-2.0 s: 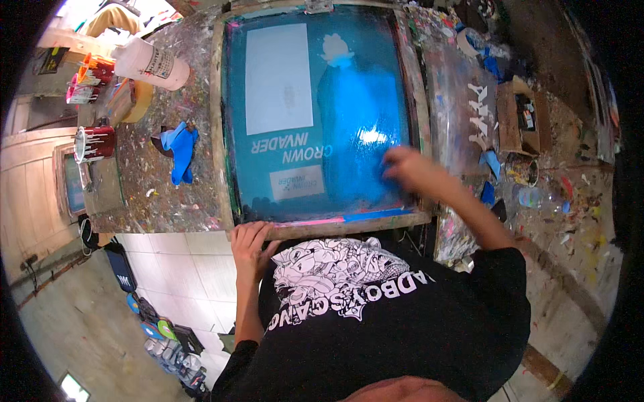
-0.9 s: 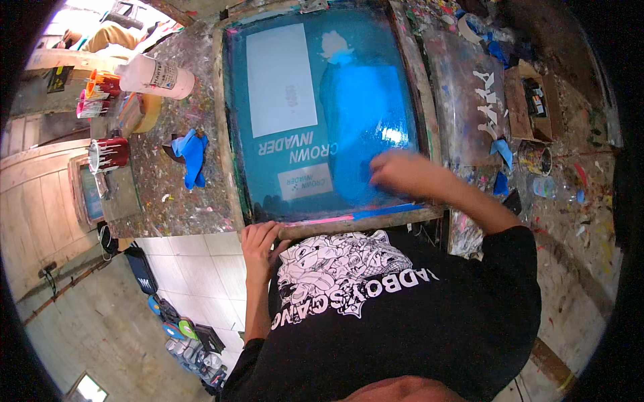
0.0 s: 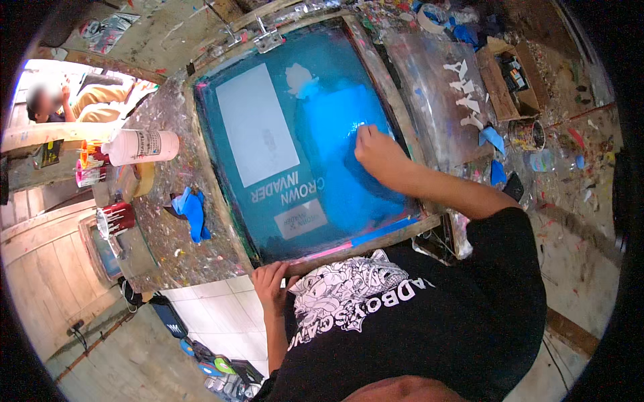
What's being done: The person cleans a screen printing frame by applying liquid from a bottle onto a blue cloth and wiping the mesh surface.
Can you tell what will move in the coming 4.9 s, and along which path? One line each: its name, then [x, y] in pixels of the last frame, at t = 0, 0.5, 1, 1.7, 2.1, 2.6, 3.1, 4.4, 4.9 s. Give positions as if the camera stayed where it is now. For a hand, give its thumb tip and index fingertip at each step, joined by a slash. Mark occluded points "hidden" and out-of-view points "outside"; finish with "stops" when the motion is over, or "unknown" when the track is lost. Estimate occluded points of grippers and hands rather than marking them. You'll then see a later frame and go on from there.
small blue wiping cloth: [359, 139] [353, 90] [315, 112] [325, 117] [345, 174] [382, 147] [358, 199] [357, 167] [341, 135]
right hand: [369, 137]/[367, 127] [360, 111]/[357, 100] [322, 131]/[323, 125] [338, 151]/[339, 147] [356, 167]/[354, 161] [387, 168]/[384, 161] [369, 197]/[364, 193] [361, 176]/[362, 172] [345, 147]/[348, 144]

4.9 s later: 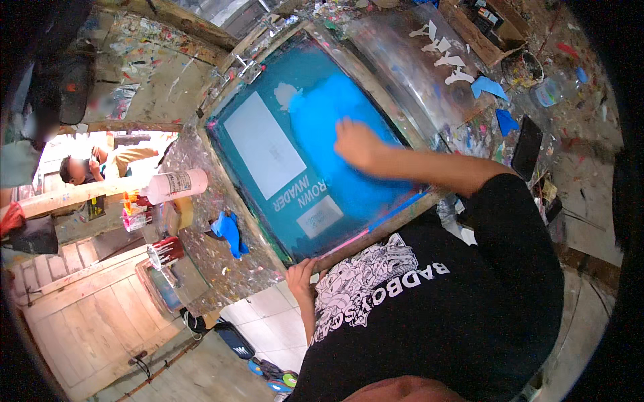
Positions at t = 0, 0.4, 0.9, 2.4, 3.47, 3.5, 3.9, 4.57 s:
small blue wiping cloth: [340, 134] [322, 157] [297, 103] [331, 181] [385, 189] [390, 187] [369, 134] [319, 152]
right hand: [347, 144]/[350, 140] [333, 155]/[335, 151] [312, 123]/[314, 121] [346, 178]/[346, 175] [399, 197]/[399, 194] [402, 186]/[402, 184] [383, 144]/[385, 144] [330, 154]/[330, 149]

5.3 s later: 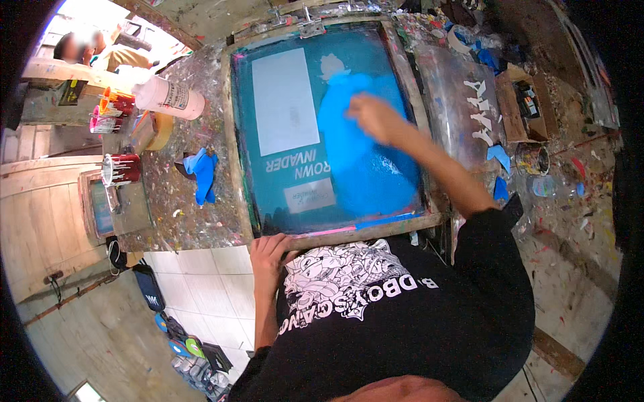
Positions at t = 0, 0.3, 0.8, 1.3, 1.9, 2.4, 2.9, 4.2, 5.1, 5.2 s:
small blue wiping cloth: [352, 110] [393, 133] [375, 163] [357, 191] [378, 107] [340, 118] [350, 79] [369, 181] [395, 142] [392, 99]
right hand: [364, 126]/[357, 121] [392, 155]/[389, 151] [385, 163]/[384, 161] [367, 180]/[359, 175] [373, 124]/[370, 116] [354, 117]/[344, 110] [355, 107]/[353, 105] [385, 183]/[374, 179] [402, 153]/[399, 146] [394, 112]/[395, 108]

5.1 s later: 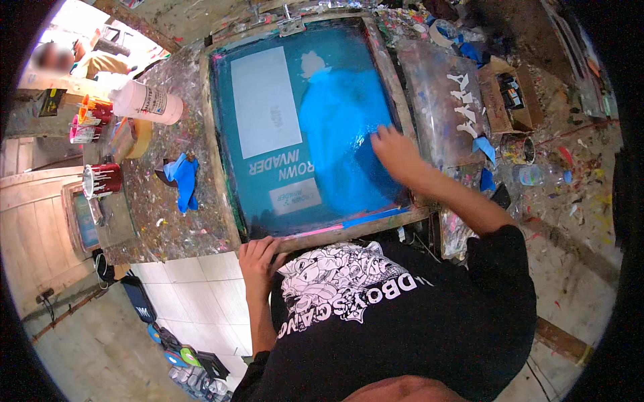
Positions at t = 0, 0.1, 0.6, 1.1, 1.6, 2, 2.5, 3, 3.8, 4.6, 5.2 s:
small blue wiping cloth: [375, 138] [371, 95] [363, 76] [322, 136] [334, 177] [340, 200] [380, 173] [372, 176] [356, 160] [327, 76] [344, 169]
right hand: [383, 148]/[379, 141] [373, 108]/[374, 104] [358, 95]/[355, 91] [334, 147]/[324, 142] [341, 172]/[335, 169] [359, 196]/[347, 195] [390, 176]/[389, 175] [384, 174]/[377, 169] [369, 158]/[369, 155] [334, 101]/[335, 97] [352, 165]/[349, 160]

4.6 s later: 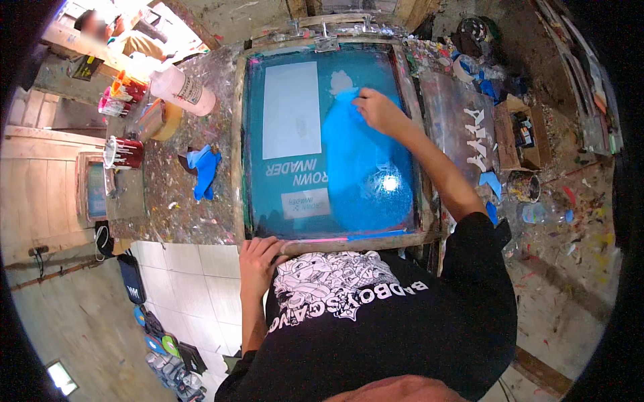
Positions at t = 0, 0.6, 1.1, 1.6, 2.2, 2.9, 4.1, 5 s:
small blue wiping cloth: [353, 97] [356, 186] [379, 156] [355, 211] [367, 173] [350, 119] [347, 198] [394, 141]
right hand: [356, 121]/[358, 118] [364, 184]/[362, 178] [384, 178]/[371, 169] [366, 214]/[357, 210] [376, 177]/[365, 168] [358, 129]/[349, 123] [354, 191]/[351, 186] [393, 159]/[390, 156]

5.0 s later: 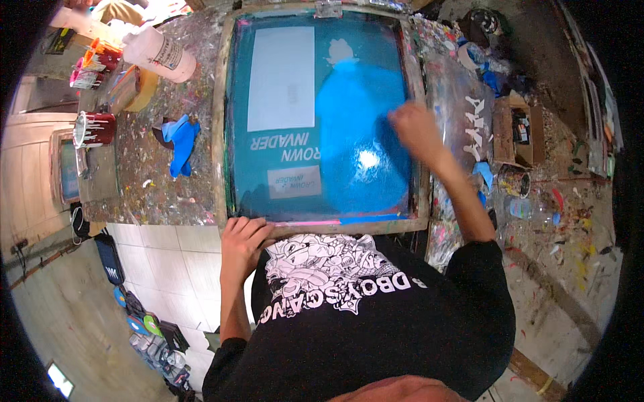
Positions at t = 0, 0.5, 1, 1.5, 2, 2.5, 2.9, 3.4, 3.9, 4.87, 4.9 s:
small blue wiping cloth: [393, 121] [399, 137] [367, 140] [335, 154] [369, 199] [347, 123] [392, 86] [333, 101] [394, 127] [341, 148] [341, 145]
right hand: [390, 139]/[387, 135] [404, 153]/[401, 151] [377, 149]/[370, 143] [343, 159]/[339, 156] [380, 198]/[379, 197] [352, 126]/[354, 125] [394, 99]/[393, 98] [348, 103]/[337, 96] [395, 144]/[382, 138] [349, 151]/[337, 142] [349, 145]/[339, 135]

